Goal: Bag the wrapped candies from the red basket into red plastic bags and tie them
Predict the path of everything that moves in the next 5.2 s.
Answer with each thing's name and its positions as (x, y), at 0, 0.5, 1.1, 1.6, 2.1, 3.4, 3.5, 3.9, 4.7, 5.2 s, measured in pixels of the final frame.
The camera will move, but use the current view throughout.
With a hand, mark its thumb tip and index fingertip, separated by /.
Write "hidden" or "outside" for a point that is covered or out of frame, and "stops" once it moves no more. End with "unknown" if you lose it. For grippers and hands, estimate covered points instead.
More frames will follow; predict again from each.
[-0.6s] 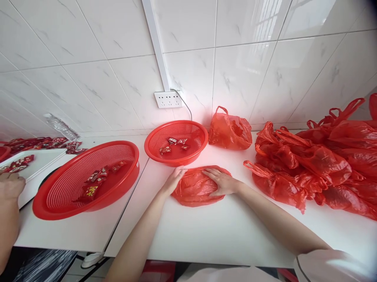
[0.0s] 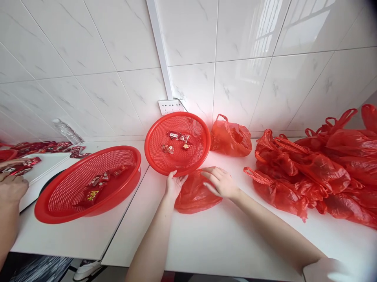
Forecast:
red plastic basket: (177, 144) (191, 135) (177, 135) (175, 134) (212, 141) (176, 135) (176, 135) (204, 137) (200, 138) (187, 137)
red and white candy packet: hidden hidden (193, 152) (193, 152) (193, 152) (193, 152) (193, 152) (197, 153) (206, 157) (209, 159)
red wrapped candy: hidden (188, 163) (198, 167) (194, 187) stops
dark wrapped candy: hidden hidden (180, 159) (180, 159) (199, 167) (205, 188) stops
left hand: (178, 171)/(181, 169) (188, 174)/(189, 167) (180, 170)/(183, 167) (179, 171)/(180, 168) (199, 180)/(197, 172) (180, 171)/(179, 170) (180, 171)/(179, 169) (192, 176)/(191, 172) (190, 175)/(188, 175) (184, 172)/(183, 169)
right hand: (205, 184)/(200, 174) (194, 169)/(191, 165) (195, 167)/(198, 175) (199, 168)/(206, 176) (200, 171)/(194, 163) (210, 170)/(203, 172) (210, 163)/(205, 166) (197, 175)/(196, 165) (205, 154)/(202, 153) (208, 152)/(207, 152)

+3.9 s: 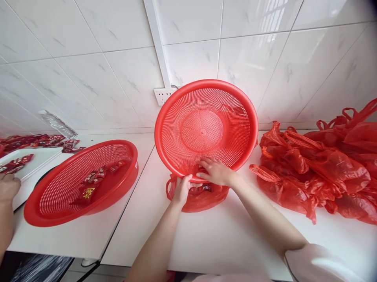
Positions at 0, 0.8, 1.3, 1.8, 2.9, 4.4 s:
red plastic basket: (206, 131) (202, 132) (186, 131) (166, 129) (178, 128) (212, 89)
red and white candy packet: (199, 151) (208, 154) (213, 158) (194, 186) stops
left hand: (192, 174)/(191, 169) (191, 172)/(188, 172) (183, 170)/(182, 166) (173, 168)/(172, 166) (177, 168)/(175, 163) (139, 175)/(123, 176)
right hand: (198, 172)/(197, 161) (207, 150)/(203, 149) (210, 149)/(209, 148) (205, 165)/(200, 164) (202, 161)/(201, 157) (233, 141)/(241, 133)

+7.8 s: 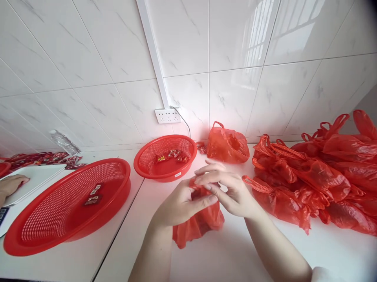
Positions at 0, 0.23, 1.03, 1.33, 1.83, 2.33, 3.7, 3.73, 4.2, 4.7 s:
red plastic bag: (199, 217) (203, 216) (196, 197) (198, 200) (195, 198) (209, 204) (213, 195) (213, 195) (276, 150) (315, 164)
left hand: (214, 195)/(215, 190) (199, 172)/(204, 180) (194, 162)/(205, 162) (192, 160)/(203, 161) (192, 174)/(204, 182) (186, 171)/(202, 162) (185, 177)/(183, 184) (185, 177)/(184, 181) (179, 177)/(179, 176) (183, 177)/(182, 181)
right hand: (209, 184)/(200, 185) (205, 180)/(198, 169) (207, 165)/(206, 158) (210, 181)/(204, 181) (203, 166)/(196, 160) (215, 160)/(219, 176) (203, 198)/(202, 182) (203, 197)/(203, 185) (297, 159)/(279, 140) (324, 163)/(318, 151)

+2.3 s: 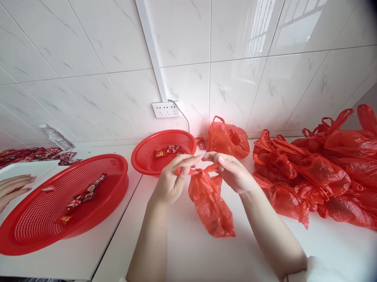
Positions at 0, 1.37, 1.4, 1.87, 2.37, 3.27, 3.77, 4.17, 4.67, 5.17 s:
red plastic bag: (210, 202) (216, 191) (215, 191) (280, 146) (315, 160) hidden hidden hidden hidden hidden
red plastic bag holding spare bags: (227, 139) (227, 139) (227, 139) (227, 139) (227, 139) (228, 152) (230, 150) (232, 149) (220, 150) (219, 157)
red plastic bag: hidden hidden hidden hidden hidden hidden hidden hidden (233, 125) (193, 142)
left hand: (187, 168)/(203, 158) (185, 173)/(183, 180) (185, 173)/(184, 178) (178, 173)/(178, 172) (182, 174)/(181, 177) (179, 177)/(182, 177) (180, 176)/(183, 179) (194, 173)/(199, 168) (201, 176)/(206, 171) (196, 164)/(188, 142)
right hand: (217, 156)/(220, 172) (203, 194)/(202, 179) (203, 193)/(203, 181) (300, 154)/(282, 135) (324, 159)/(318, 147) (230, 153)/(227, 154) unknown

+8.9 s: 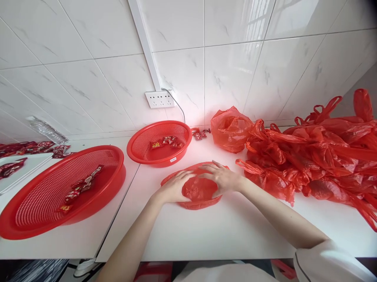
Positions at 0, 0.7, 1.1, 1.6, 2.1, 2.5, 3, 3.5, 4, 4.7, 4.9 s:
red plastic basket: (160, 143) (160, 143) (158, 143) (169, 136) (180, 135) (175, 136) (172, 132) (183, 129) (170, 137) (175, 137) (170, 134)
red plastic bag: (197, 186) (195, 188) (204, 191) stops
small dark red wrapped candy: hidden hidden hidden hidden hidden (187, 168) (203, 179) stops
red candy packet with yellow print: (156, 145) (156, 145) (156, 145) (156, 145) (156, 145) (156, 145) (156, 145) (156, 145) (191, 158) (193, 159) (194, 175)
left hand: (190, 200)/(197, 176) (166, 163)/(179, 166) (162, 164)/(163, 162) (173, 171)/(173, 172) (181, 175)/(182, 169) (181, 173)/(183, 169) (180, 172)/(181, 168) (186, 175)/(186, 167) (179, 172)/(182, 168) (180, 172)/(182, 169) (178, 171)/(180, 170)
right hand: (211, 196)/(197, 178) (212, 179)/(204, 170) (223, 159)/(213, 160) (206, 150)/(200, 150) (185, 173)/(185, 157) (191, 172)/(187, 172) (208, 173)/(202, 177) (191, 170)/(186, 155) (190, 161)/(190, 162) (193, 159)/(191, 165) (194, 181)/(196, 183)

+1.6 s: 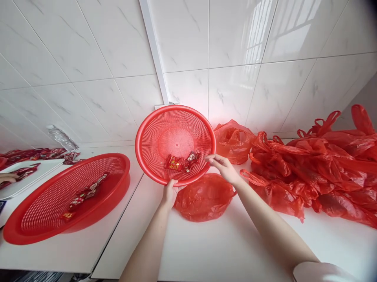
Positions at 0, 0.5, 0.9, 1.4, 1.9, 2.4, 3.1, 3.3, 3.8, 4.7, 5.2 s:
red plastic basket: (176, 146) (186, 145) (181, 146) (178, 142) (190, 139) (177, 147) (182, 146) (177, 144) (184, 142) (190, 137) (181, 137)
small dark red wrapped candy: hidden hidden (193, 176) (208, 188) stops
red candy packet with yellow print: (174, 163) (174, 163) (174, 163) (174, 163) (174, 163) (196, 170) (198, 169) (198, 185) (202, 194) stops
small red and gold candy: hidden hidden hidden hidden hidden hidden hidden hidden (201, 171) (202, 168) (211, 172)
left hand: (178, 181)/(177, 181) (186, 184)/(187, 179) (185, 183)/(188, 179) (184, 182)/(185, 178) (190, 185)/(191, 176) (184, 181)/(187, 177) (185, 182)/(187, 179) (183, 181)/(185, 180) (188, 183)/(190, 181) (189, 184)/(190, 179) (186, 182)/(188, 176)
right hand: (211, 160)/(205, 160) (190, 183)/(189, 167) (196, 182)/(192, 182) (213, 183)/(207, 187) (196, 180)/(191, 164) (195, 170)/(195, 171) (199, 168)/(196, 174) (199, 191)/(201, 192) (204, 178)/(197, 173) (201, 166)/(202, 169) (205, 167)/(209, 172)

